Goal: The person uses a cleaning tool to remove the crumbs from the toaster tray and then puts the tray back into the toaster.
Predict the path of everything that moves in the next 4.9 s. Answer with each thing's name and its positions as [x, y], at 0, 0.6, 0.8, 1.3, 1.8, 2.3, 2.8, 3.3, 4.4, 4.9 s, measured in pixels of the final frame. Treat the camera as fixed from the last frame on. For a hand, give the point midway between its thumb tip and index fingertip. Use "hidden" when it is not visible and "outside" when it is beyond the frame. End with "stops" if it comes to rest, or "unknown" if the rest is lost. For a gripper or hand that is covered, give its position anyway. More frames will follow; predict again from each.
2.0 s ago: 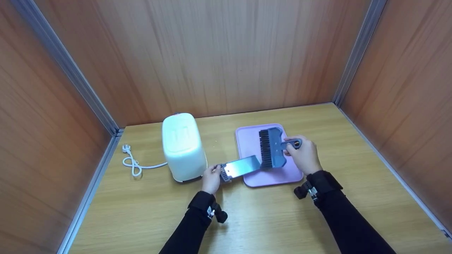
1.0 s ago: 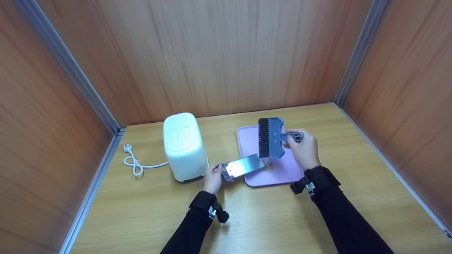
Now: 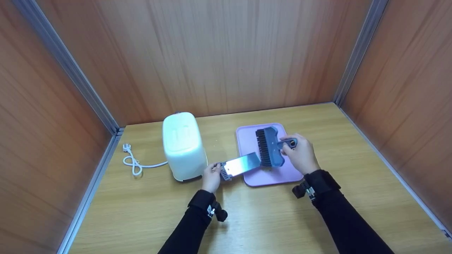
blue hand brush with black bristles: [273, 147] [273, 147] [273, 147] [269, 142] [257, 150] [268, 146] [271, 146] [272, 146] [285, 142] [301, 141]
right hand: [280, 142] [279, 142] [280, 142] [278, 138] [270, 143] [277, 141] [278, 141] [278, 142] [295, 138] [316, 141]

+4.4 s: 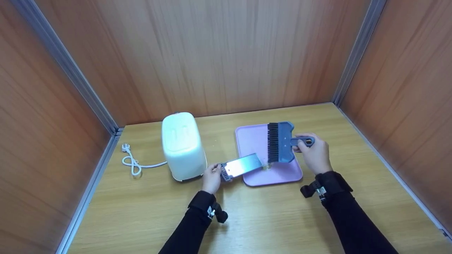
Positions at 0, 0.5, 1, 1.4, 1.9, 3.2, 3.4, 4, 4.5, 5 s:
blue hand brush with black bristles: [285, 143] [301, 141] [318, 135] [327, 140] [330, 150] [330, 154] [329, 154] [328, 157] stops
right hand: [295, 138] [316, 141] [334, 141] [342, 148] [344, 159] [339, 166] [339, 165] [337, 172] stops

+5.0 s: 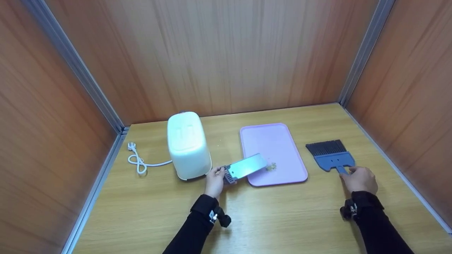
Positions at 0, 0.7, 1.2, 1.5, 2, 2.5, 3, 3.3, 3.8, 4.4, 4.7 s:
metal crumb tray with gray handle: [246, 167] [249, 166] [249, 165] [249, 165] [248, 163] [246, 164] [249, 166] [247, 168] [244, 173] [241, 176] [236, 180]
left hand: [222, 168] [226, 170] [228, 172] [231, 174] [234, 176] [230, 179] [189, 180] [163, 166] [161, 139] [167, 139] [167, 139]
right hand: [342, 173] [282, 165] [250, 178] [244, 181] [247, 179] [248, 179] [251, 181] [249, 183] [247, 189] [245, 193] [241, 196]

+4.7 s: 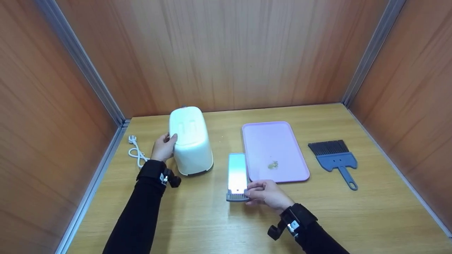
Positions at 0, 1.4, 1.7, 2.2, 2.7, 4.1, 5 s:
metal crumb tray with gray handle: [237, 176] [205, 205] [202, 202] [199, 195] [199, 190] [197, 182] [198, 179]
right hand: [242, 192] [211, 220] [208, 216] [204, 210] [205, 204] [203, 190] [203, 180]

